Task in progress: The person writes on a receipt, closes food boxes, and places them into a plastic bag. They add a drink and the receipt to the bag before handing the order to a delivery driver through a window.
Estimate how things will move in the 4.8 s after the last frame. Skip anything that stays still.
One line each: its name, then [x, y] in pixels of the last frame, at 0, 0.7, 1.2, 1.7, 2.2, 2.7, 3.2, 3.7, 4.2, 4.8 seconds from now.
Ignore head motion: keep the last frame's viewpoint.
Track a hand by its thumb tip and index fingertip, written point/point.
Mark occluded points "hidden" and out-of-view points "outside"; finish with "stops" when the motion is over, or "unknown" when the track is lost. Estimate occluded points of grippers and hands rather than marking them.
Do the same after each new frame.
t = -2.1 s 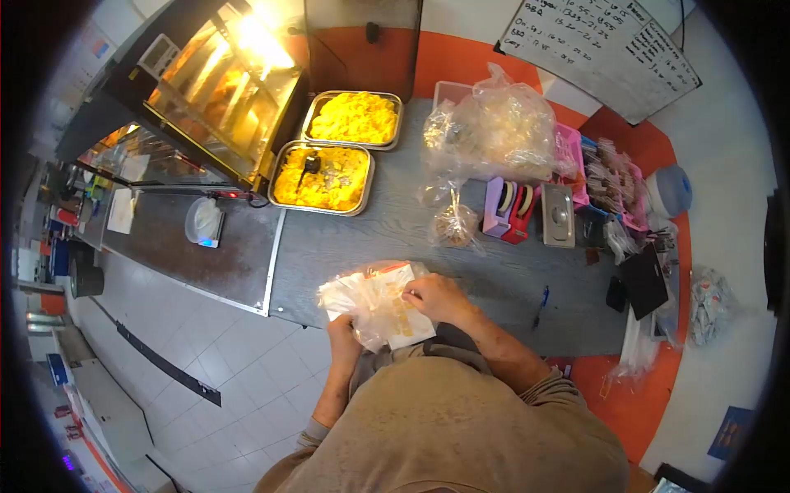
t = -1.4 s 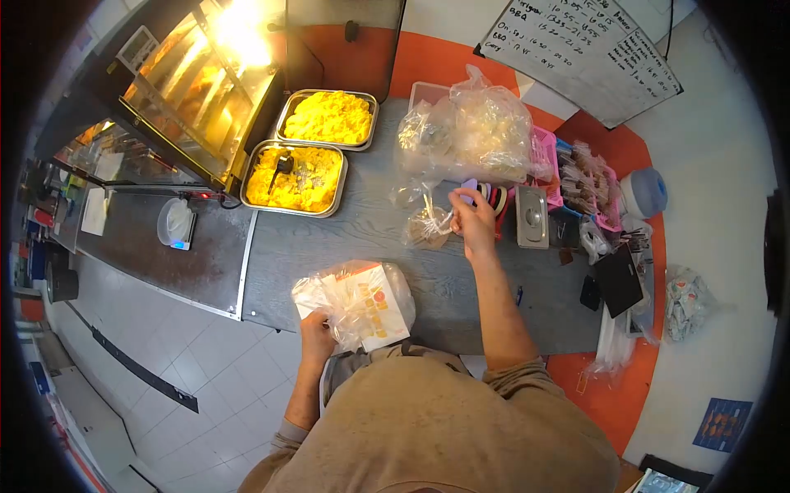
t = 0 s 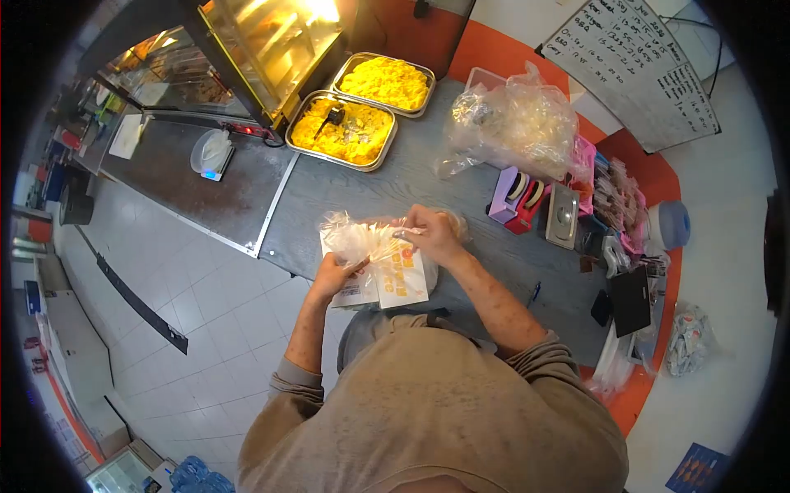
clear plastic bag with food boxes: [378, 261] [379, 265] [374, 259] [377, 258] [377, 259] [362, 257] stops
left hand: [367, 260]/[363, 263] [361, 267]/[359, 259] [365, 261]/[364, 264] [362, 261]/[364, 266] [363, 259]/[364, 268] [368, 254]/[369, 263] [368, 266]/[369, 263] [315, 254]/[320, 241] [572, 391]/[578, 366] [594, 465]/[606, 456]
right hand: [404, 230]/[410, 229] [381, 248]/[384, 247] [378, 264]/[375, 270] [370, 260]/[368, 261] [371, 262]/[368, 263] [376, 261]/[378, 263] [382, 255]/[388, 253] [505, 296]/[515, 273] outside outside

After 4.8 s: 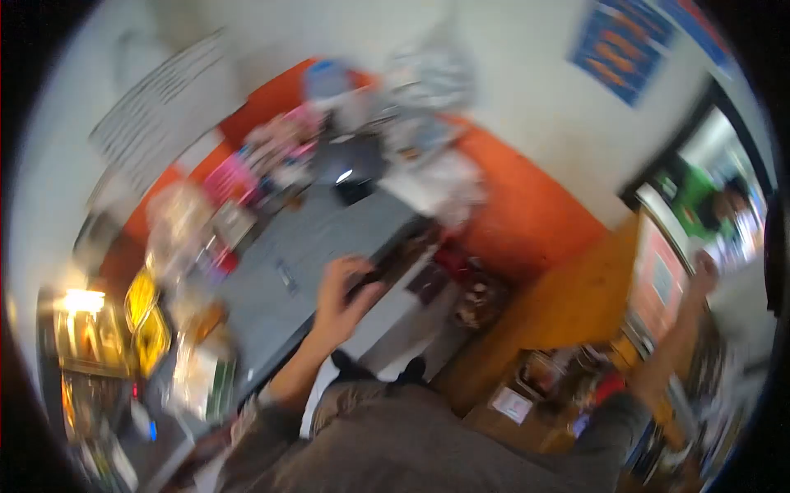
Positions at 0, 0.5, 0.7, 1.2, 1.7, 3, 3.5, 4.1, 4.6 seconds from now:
white paper receipt: [518, 305] [187, 268] [152, 308] [179, 324] [153, 304] [170, 312] [185, 411] [189, 397] [189, 396]
left hand: [375, 288]/[366, 267] [207, 320]/[196, 290] [172, 323]/[152, 292] [194, 341]/[196, 319] [168, 324]/[173, 307] [187, 337]/[195, 336] [197, 422]/[208, 422] [214, 411]/[221, 409] [222, 413]/[226, 411]
right hand: [703, 266]/[706, 253] [224, 287]/[210, 275] [166, 310]/[158, 308] [167, 282]/[171, 277] [220, 256]/[225, 258] [161, 285]/[162, 285] [162, 397]/[165, 395] [156, 353]/[154, 345] [219, 252]/[224, 256]

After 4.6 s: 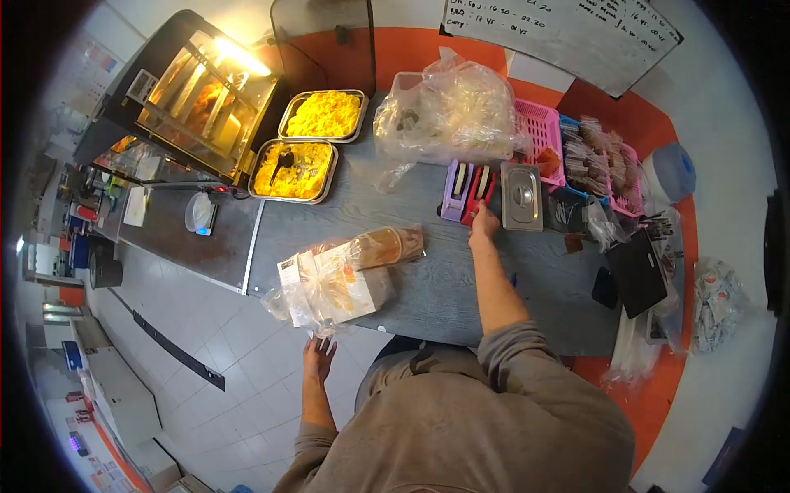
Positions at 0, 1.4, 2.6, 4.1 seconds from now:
clear plastic bag with food boxes: [331, 286] [331, 286] outside hidden
brown drink cup in clear bag: [386, 245] [386, 245] outside hidden
white paper receipt: [295, 292] [295, 292] outside hidden
left hand: [316, 336]/[318, 331] [307, 338]/[312, 329] [515, 473]/[530, 451] [501, 442]/[501, 428]
right hand: [477, 199]/[475, 206] [357, 338]/[363, 339] unknown

